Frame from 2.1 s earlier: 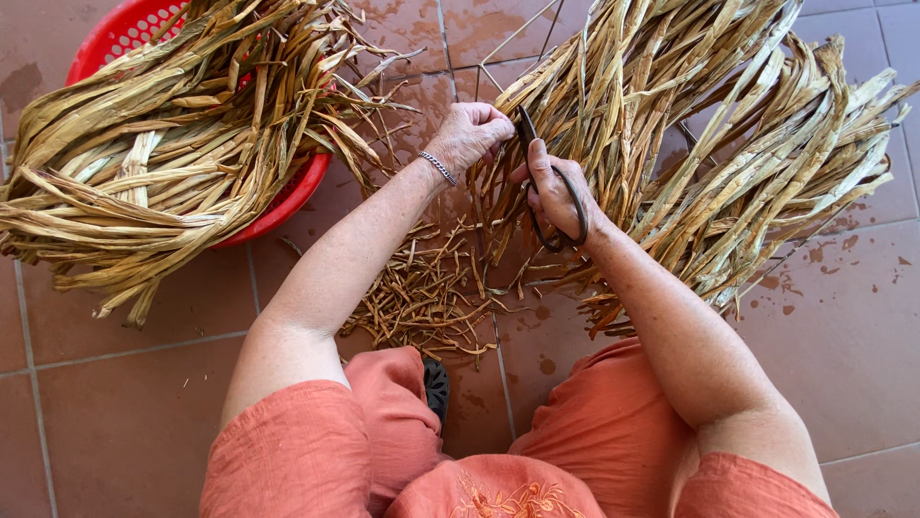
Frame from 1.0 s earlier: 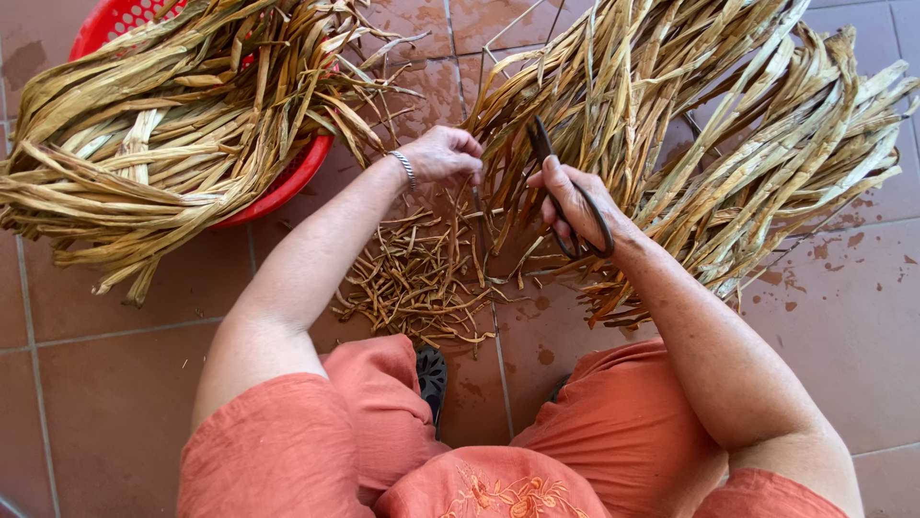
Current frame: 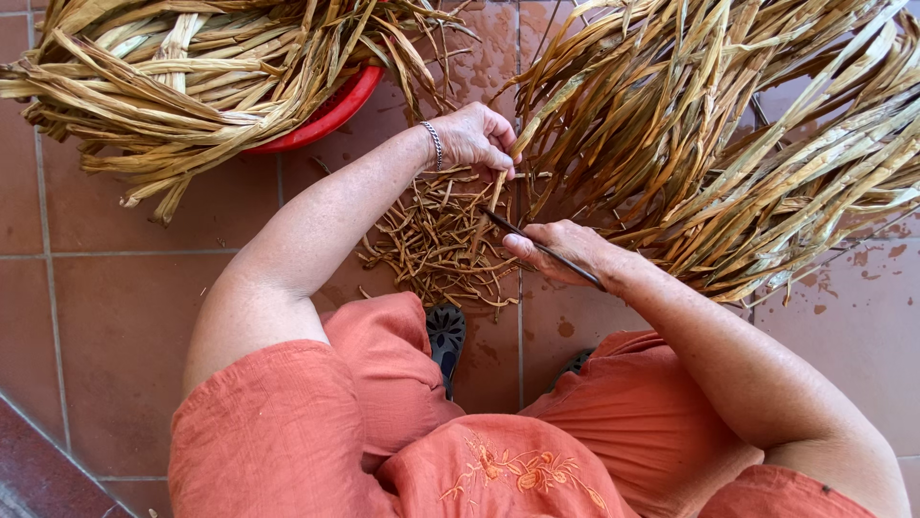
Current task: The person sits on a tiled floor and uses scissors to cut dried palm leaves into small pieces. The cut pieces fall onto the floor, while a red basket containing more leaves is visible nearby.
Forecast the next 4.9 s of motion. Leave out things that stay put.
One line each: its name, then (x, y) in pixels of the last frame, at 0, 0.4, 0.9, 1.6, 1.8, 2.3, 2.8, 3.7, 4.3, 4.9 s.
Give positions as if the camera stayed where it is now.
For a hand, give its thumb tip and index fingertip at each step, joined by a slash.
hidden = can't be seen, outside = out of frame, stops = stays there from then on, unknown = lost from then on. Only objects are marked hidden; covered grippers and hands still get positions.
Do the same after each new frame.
black metal scissors: (543, 248) (595, 203) (625, 187) (623, 188) (620, 183) (617, 170) (632, 178) (642, 189) (638, 189) (581, 193)
dried palm leaf strip: (523, 138) (535, 156) hidden hidden hidden hidden hidden hidden hidden hidden
left hand: (511, 164)/(513, 160) (520, 188)/(536, 167) (543, 134)/(549, 124) (546, 99)/(547, 95) (531, 117)/(533, 114) (556, 187)/(567, 173) (837, 396)/(844, 405) (568, 148)/(579, 124) (545, 150)/(545, 142) (522, 146)/(517, 152)
right hand: (507, 243)/(527, 255) (568, 178)/(558, 214) (623, 140)/(596, 185) (613, 146)/(595, 188) (609, 144)/(589, 184) (593, 149)/(588, 174) (604, 159)/(602, 181) (616, 168)/(611, 193) (609, 172)/(614, 201) (571, 153)/(551, 199)

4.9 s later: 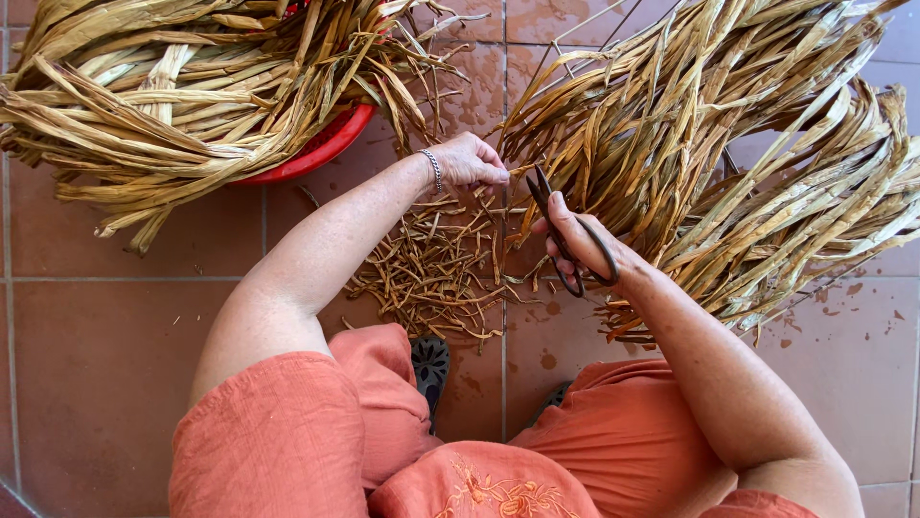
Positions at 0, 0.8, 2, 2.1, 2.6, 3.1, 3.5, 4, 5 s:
black metal scissors: (565, 230) (564, 229) (560, 239) (561, 235) (603, 244) (604, 253) (596, 243) (549, 233) (542, 236)
left hand: (507, 180)/(503, 185) (524, 196)/(520, 197) (516, 198)/(513, 198) (514, 212)/(512, 211) (467, 207)/(465, 201) (528, 183)/(532, 149) (492, 194)/(491, 192) (487, 198)/(486, 209) (458, 246)/(458, 242)
right hand: (556, 193)/(536, 234) (560, 191)/(535, 233) (548, 198)/(538, 249) (549, 196)/(536, 244) (593, 197)/(574, 242) (594, 211)/(575, 250) (582, 215)/(568, 246) (530, 208)/(528, 235) (517, 209)/(527, 247)

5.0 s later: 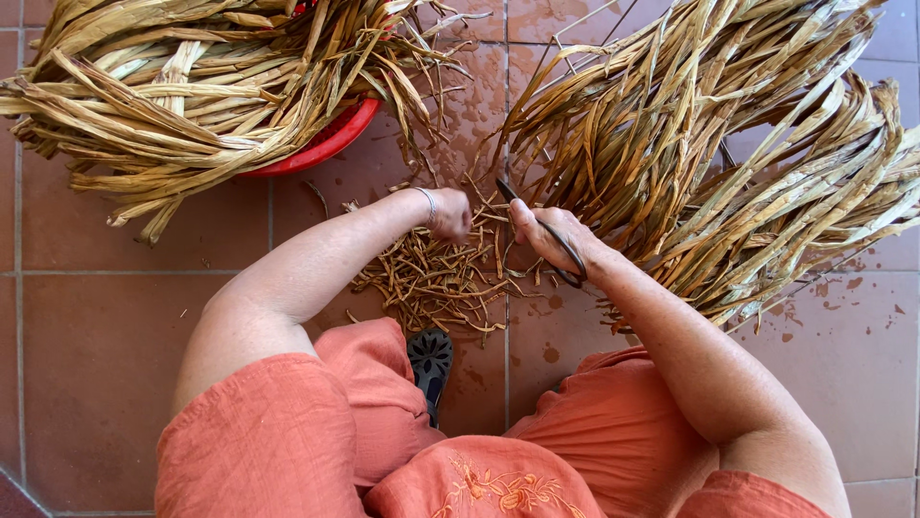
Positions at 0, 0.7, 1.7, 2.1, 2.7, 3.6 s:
black metal scissors: (543, 230) (587, 230) (544, 195) (546, 197) (535, 237) (556, 222)
dried palm leaf strip: hidden (546, 118) (527, 114) (529, 116) (529, 117) (527, 101)
left hand: (461, 243)/(461, 239) (508, 143)/(505, 120) (500, 140)/(499, 151) (502, 147)/(500, 153) (510, 142)/(506, 142) (479, 132)/(486, 115)
right hand: (519, 202)/(529, 242) (570, 199)/(567, 236) (540, 166)/(517, 203) (543, 162)/(522, 207) (505, 228)/(516, 222) (529, 199)/(542, 231)

